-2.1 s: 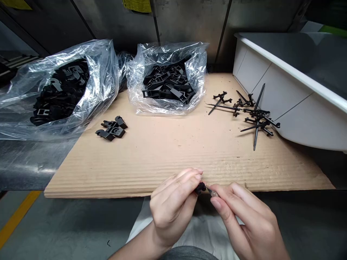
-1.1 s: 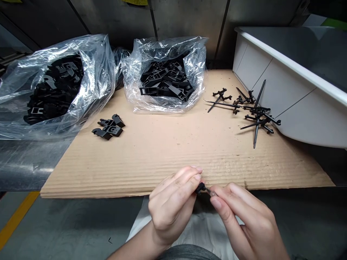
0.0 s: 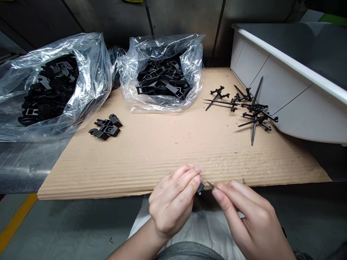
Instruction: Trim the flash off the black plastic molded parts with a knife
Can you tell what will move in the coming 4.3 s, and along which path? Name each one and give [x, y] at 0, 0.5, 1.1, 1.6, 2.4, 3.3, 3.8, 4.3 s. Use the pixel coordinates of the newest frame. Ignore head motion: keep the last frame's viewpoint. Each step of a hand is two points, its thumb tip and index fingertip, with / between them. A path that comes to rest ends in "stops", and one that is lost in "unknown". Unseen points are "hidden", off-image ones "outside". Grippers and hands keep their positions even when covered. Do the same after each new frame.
metal utility knife: [214, 188] [221, 191] [210, 187] [202, 191] [201, 188] [193, 186] stops
curved black plastic part: [200, 188] [187, 170] [190, 175] [188, 178] [183, 187] [177, 181] stops
left hand: [193, 181]/[201, 182] [191, 181]/[196, 162] [184, 174]/[197, 173] [184, 177]/[199, 176] [185, 194]/[185, 184] [174, 180]/[183, 180] [177, 180]/[185, 179] [177, 181]/[185, 180]
right hand: [218, 197]/[209, 198] [222, 198]/[211, 191] [213, 192]/[202, 185] [207, 194]/[198, 197] [201, 195]/[192, 188] [194, 194]/[185, 187] stops

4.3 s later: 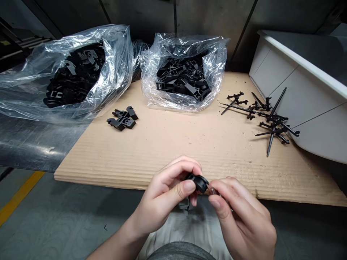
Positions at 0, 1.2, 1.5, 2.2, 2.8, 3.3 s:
metal utility knife: [212, 190] [216, 200] [215, 202] [236, 200] [250, 198] [243, 208]
curved black plastic part: [199, 183] [199, 185] [198, 184] [200, 183] [206, 190] [212, 192]
left hand: [197, 182]/[205, 182] [196, 183]/[206, 183] [195, 182]/[203, 182] [198, 182]/[205, 183] [204, 195]/[212, 192] [203, 195]/[220, 203]
right hand: [210, 198]/[204, 192] [213, 192]/[200, 201] [211, 191]/[203, 208] [223, 187]/[217, 181] [233, 189]/[231, 202] [225, 201]/[220, 199]

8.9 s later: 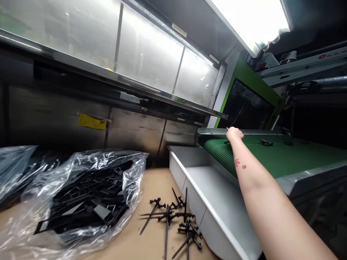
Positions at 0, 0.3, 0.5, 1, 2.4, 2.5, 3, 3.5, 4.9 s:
metal utility knife: hidden [227, 129] [225, 125] hidden outside outside outside outside outside

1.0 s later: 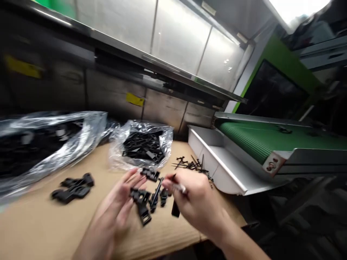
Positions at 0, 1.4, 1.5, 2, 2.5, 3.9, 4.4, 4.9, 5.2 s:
metal utility knife: [179, 188] [201, 184] [193, 207] [188, 214] [184, 221] [186, 223] [182, 220] [187, 227] [181, 226]
black plastic sprue runner: [158, 189] [194, 171] hidden hidden hidden hidden hidden hidden hidden
long tapered black plastic part: [144, 213] [151, 217] [154, 216] [181, 234] [175, 221] [170, 221] stops
long tapered black plastic part: [176, 209] hidden hidden [149, 207] stops
black plastic buckle part: [139, 195] [122, 231] stops
small black plastic clip: [151, 174] [145, 188] stops
right hand: [167, 176]/[167, 185] [195, 184]/[192, 171] [186, 198]/[183, 182] [187, 232]/[181, 220] [189, 228]/[183, 223] [195, 228]/[185, 220] [192, 227]/[181, 218] [191, 233]/[181, 223] [192, 230]/[183, 225]

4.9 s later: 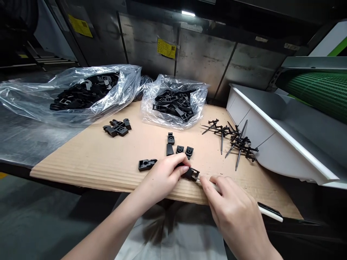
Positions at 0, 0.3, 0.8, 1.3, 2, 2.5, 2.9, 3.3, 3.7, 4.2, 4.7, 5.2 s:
metal utility knife: [209, 184] [202, 181] [206, 196] [210, 183] [208, 185] [213, 178] [206, 189] [209, 186] [219, 185] [205, 182] [204, 179] [224, 195]
long tapered black plastic part: [191, 173] [191, 174] [197, 174] [195, 174] [195, 177] [197, 180] [196, 180] [197, 181] [194, 175] [193, 180] [194, 178] [193, 177]
left hand: [187, 166]/[189, 173] [186, 167]/[189, 174] [204, 173]/[203, 160] [197, 176]/[203, 178] [199, 182]/[203, 189] [200, 186]/[205, 187] [199, 184]/[204, 187] [201, 187]/[206, 189] [193, 175]/[204, 178] [195, 181]/[206, 179] [195, 179]/[206, 177] [193, 179]/[203, 174]
right hand: [212, 191]/[202, 179] [214, 189]/[204, 181] [205, 195]/[200, 183] [213, 192]/[207, 176] [214, 193]/[205, 183] [216, 186]/[209, 184] [209, 197]/[203, 188] [211, 193]/[206, 186] [221, 194]/[213, 186] [205, 187]/[198, 183] [206, 186]/[198, 185] [213, 187]/[212, 173]

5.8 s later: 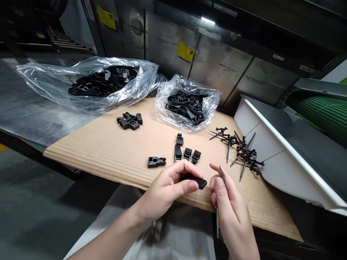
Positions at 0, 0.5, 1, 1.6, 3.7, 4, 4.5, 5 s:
metal utility knife: [220, 189] [211, 188] [207, 192] [207, 193] [234, 194] [232, 199] [218, 188] [215, 194]
black plastic buckle part: [156, 162] [156, 162] [156, 162] [156, 162] [169, 167] [208, 178] [206, 183] [208, 189]
left hand: [202, 183]/[201, 179] [199, 177]/[200, 176] [199, 180]/[201, 178] [200, 183]/[201, 181] [171, 167]/[174, 167] [210, 181]/[216, 177] [206, 184]/[215, 186] [205, 188]/[216, 191]
right hand: [217, 179]/[209, 168] [213, 198]/[207, 187] [212, 201]/[202, 192] [207, 202]/[199, 203] [229, 178]/[220, 169] [231, 187]/[217, 175] [221, 199]/[217, 189] [216, 202]/[207, 195]

